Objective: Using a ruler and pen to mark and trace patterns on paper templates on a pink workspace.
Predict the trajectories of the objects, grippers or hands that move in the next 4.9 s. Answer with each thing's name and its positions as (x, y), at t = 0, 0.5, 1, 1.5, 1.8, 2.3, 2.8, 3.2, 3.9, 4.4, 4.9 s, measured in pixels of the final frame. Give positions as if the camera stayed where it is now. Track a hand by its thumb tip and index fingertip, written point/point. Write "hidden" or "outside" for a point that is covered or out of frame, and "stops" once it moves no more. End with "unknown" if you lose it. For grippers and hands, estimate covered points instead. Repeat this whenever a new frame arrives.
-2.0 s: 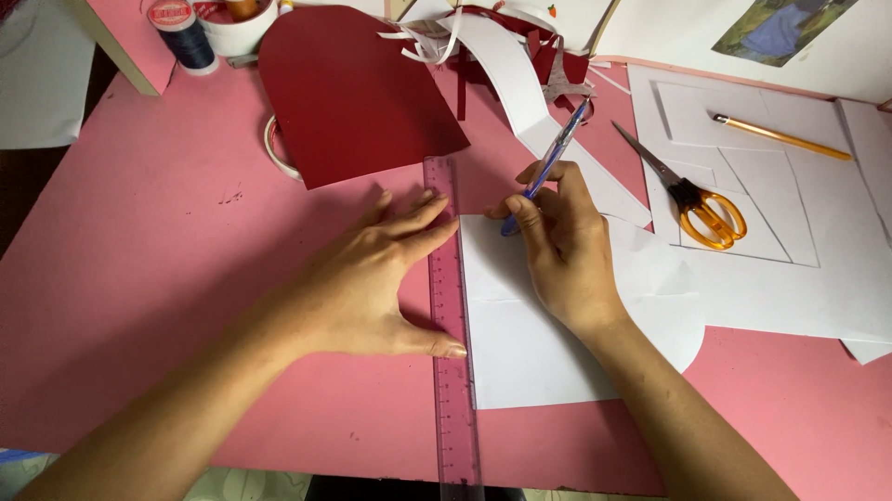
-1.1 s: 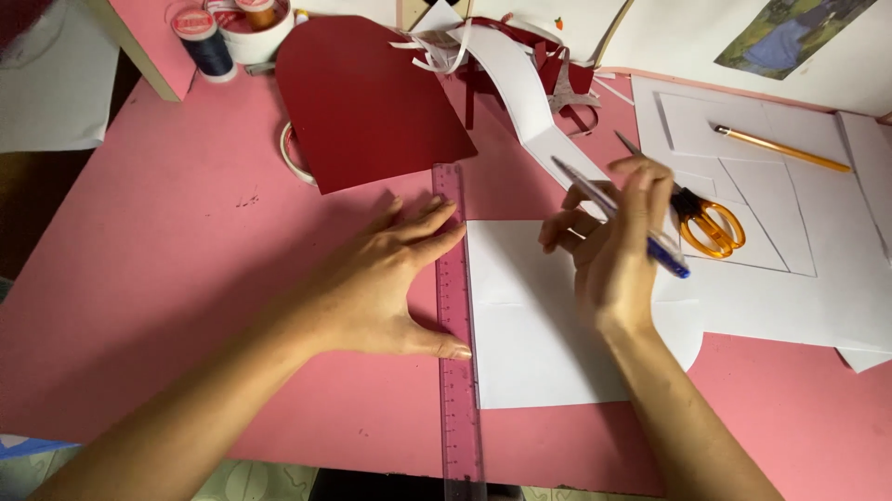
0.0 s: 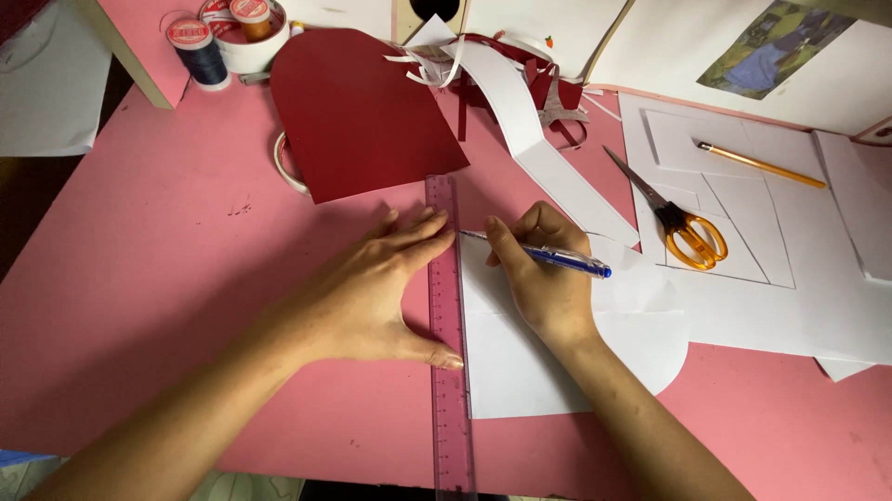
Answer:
pink transparent ruler: (449, 328) (445, 333) (441, 333) (442, 350) (448, 355) (447, 363) (444, 360) (428, 348) (438, 361) stops
blue ballpoint pen: (541, 253) (539, 260) (535, 256) (558, 381) (561, 465) (549, 378) (520, 193) (594, 259) (564, 291) (699, 245) (721, 274)
creased white rounded paper template: (557, 348) (557, 348) (557, 348) (557, 348) (557, 348) (557, 348) (557, 348) (558, 335) (561, 366) (630, 313) (717, 338)
red rounded template with white back: (362, 117) (362, 117) (362, 117) (362, 117) (362, 117) (362, 117) (362, 117) (362, 117) (364, 106) (426, 64) (560, 327)
left hand: (458, 369)/(454, 225) (457, 371)/(452, 228) (456, 369)/(451, 225) (454, 372)/(452, 230) (450, 364)/(455, 233) (464, 384)/(449, 239) (460, 384)/(452, 236) (429, 368)/(451, 228) (324, 186)/(350, 143) (242, 4)/outside (480, 183)/(453, 246)
right hand: (490, 220)/(514, 254) (483, 231)/(489, 235) (483, 226)/(500, 253) (488, 352)/(508, 382) (495, 442)/(505, 456) (485, 402)/(506, 422) (469, 206)/(479, 215) (561, 218)/(562, 224) (545, 250)/(552, 265) (700, 193)/(705, 226) (622, 224)/(651, 265)

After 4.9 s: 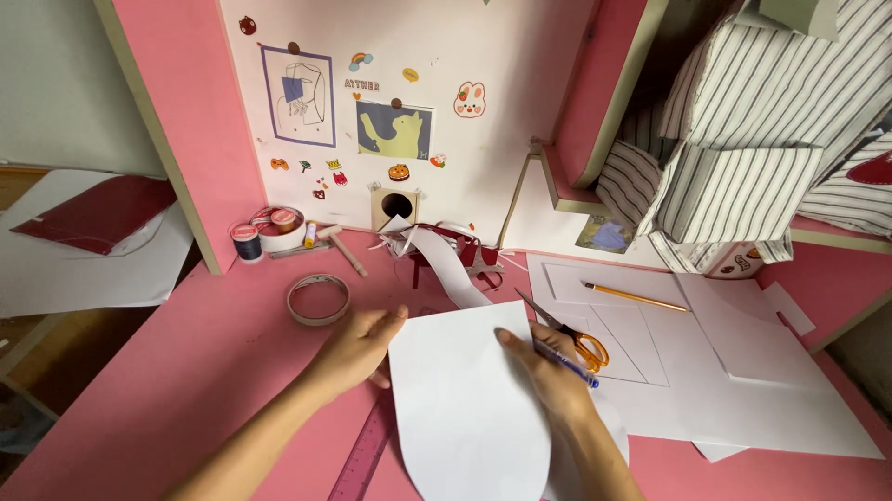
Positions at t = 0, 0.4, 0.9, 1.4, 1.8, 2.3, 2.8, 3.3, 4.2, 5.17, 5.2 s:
pink transparent ruler: (368, 448) (340, 375) (297, 398) (396, 413) (389, 406) (378, 418) (396, 412) stops
blue ballpoint pen: (560, 360) (531, 375) (473, 403) (472, 395) (503, 409) (518, 379) (498, 357) (497, 360) (493, 360) (476, 359) (474, 357)
red rounded template with white back: (468, 406) (487, 439) (458, 462) (468, 458) (474, 454) (496, 441) (483, 424) stops
left hand: (406, 309)/(391, 348) (334, 389)/(331, 395) (314, 395)/(318, 382) (410, 396)/(425, 361) (386, 443)/(417, 365) (377, 455)/(410, 355) (399, 450)/(413, 348) (392, 465)/(410, 348) stops
right hand: (498, 332)/(519, 357) (498, 350)/(513, 367) (459, 377)/(458, 365) (429, 395)/(426, 353) (490, 386)/(499, 372) (511, 355)/(531, 364) (471, 318)/(458, 343) (455, 329)/(457, 347) (448, 336)/(461, 348) (434, 346)/(441, 341) (434, 346)/(439, 339)

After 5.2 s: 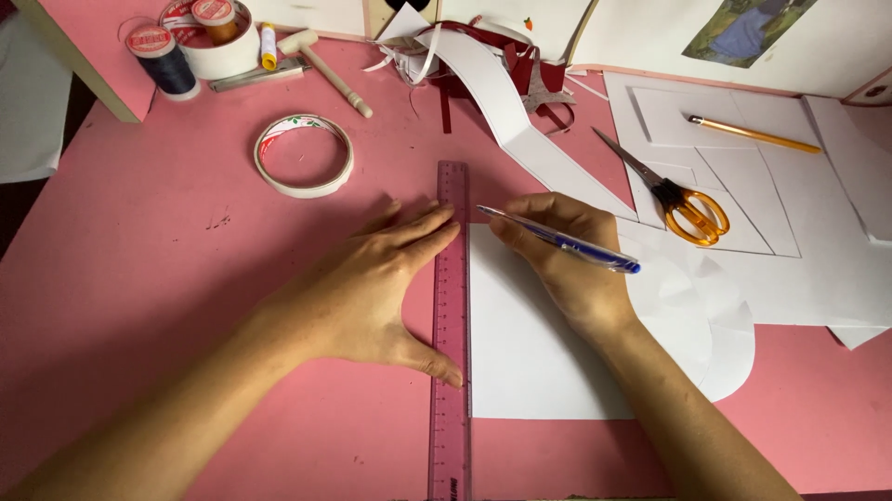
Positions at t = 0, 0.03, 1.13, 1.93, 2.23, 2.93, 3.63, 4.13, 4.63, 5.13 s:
pink transparent ruler: (450, 328) (451, 329) (449, 339) (449, 353) (448, 354) (406, 324) (417, 344) stops
blue ballpoint pen: (562, 241) (559, 238) (562, 361) (503, 316) (485, 196) (609, 220) (614, 217) (618, 225) (677, 217) (666, 253)
red rounded template with white back: (571, 327) (571, 327) (571, 327) (571, 327) (571, 327) (571, 327) (577, 321) (576, 348) (580, 301) (553, 329)
left hand: (454, 391)/(455, 219) (454, 391)/(454, 218) (452, 389)/(452, 220) (464, 408)/(453, 236) (465, 416)/(450, 232) (405, 353)/(421, 230) (535, 294)/(534, 204) (516, 286)/(537, 218) (538, 234)/(492, 181) (512, 240)/(519, 214)
right hand: (495, 224)/(503, 215) (494, 225)/(500, 213) (491, 343)/(502, 359) (451, 363)/(484, 382) (443, 233)/(468, 248) (579, 195)/(568, 183) (588, 201)/(580, 193) (585, 205)/(582, 199) (662, 166)/(646, 189) (594, 238)/(585, 249)

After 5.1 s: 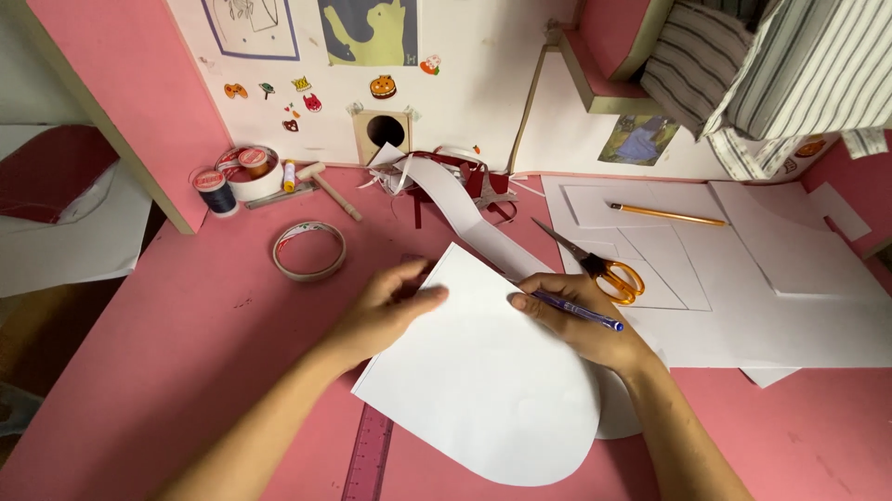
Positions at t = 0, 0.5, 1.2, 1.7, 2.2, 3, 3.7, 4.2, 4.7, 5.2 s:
pink transparent ruler: (374, 424) (378, 374) (318, 376) (247, 365) (233, 360) (418, 395) (336, 381) (429, 403) (433, 378) (352, 397)
blue ballpoint pen: (569, 308) (618, 269) (609, 277) (608, 280) (567, 295) (509, 325) (536, 302) (546, 300) (530, 304) (481, 357)
red rounded template with white back: (485, 369) (514, 288) (488, 272) (494, 263) (423, 302) (379, 386) (379, 390) (379, 390) (379, 390) (387, 382)
left hand: (449, 302)/(457, 284) (404, 347)/(379, 323) (331, 387)/(326, 344) (288, 345)/(303, 342) (280, 288)/(294, 275) (411, 318)/(370, 250) (380, 331)/(407, 286) (434, 344)/(440, 288) (452, 373)/(439, 291) (359, 391)/(359, 305)
right hand: (515, 299)/(513, 308) (572, 252)/(560, 244) (562, 255)/(551, 243) (563, 259)/(556, 245) (507, 317)/(494, 271) (496, 352)/(457, 300) (505, 300)/(495, 276) (514, 295)/(506, 276) (504, 299)/(495, 283) (440, 382)/(436, 334)

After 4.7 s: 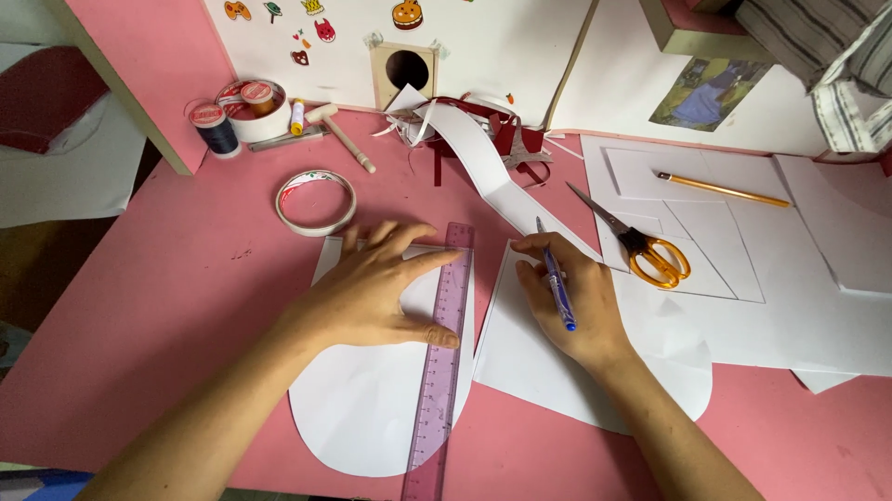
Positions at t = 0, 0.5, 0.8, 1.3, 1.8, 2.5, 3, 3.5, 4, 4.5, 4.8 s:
pink transparent ruler: (442, 355) (352, 369) (391, 378) (413, 361) (409, 351) (407, 341) stops
blue ballpoint pen: (556, 278) (497, 335) (519, 324) (572, 299) (582, 275) (523, 259) stops
red rounded template with white back: (383, 359) (391, 353) (432, 349) (505, 339) stops
left hand: (464, 350)/(454, 257) (359, 361)/(364, 267) (417, 407)/(420, 300) (429, 375)/(417, 261) (427, 390)/(398, 244) (428, 401)/(393, 239) stops
right hand: (527, 270)/(518, 252) (449, 358)/(448, 305) (472, 332)/(476, 293) (534, 286)/(536, 274) (538, 219)/(507, 253) (474, 225)/(472, 248) (470, 226)/(466, 250) (468, 226)/(464, 249) (467, 230)/(465, 249) stops

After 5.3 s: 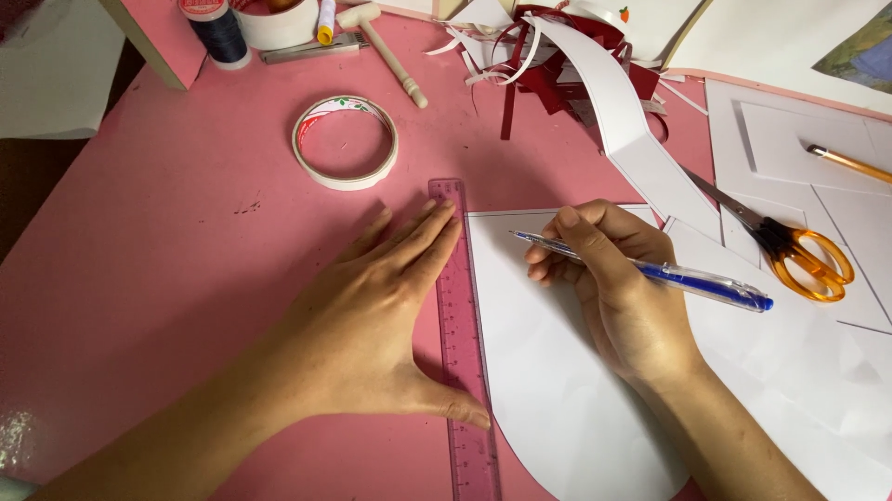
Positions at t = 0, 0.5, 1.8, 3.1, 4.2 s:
blue ballpoint pen: (641, 269) (639, 271) (650, 273) (603, 318) (567, 197)
right hand: (566, 215)/(553, 240) (553, 225)/(551, 239) (546, 228)/(547, 249) (491, 325)/(556, 343) (496, 191)/(524, 229)

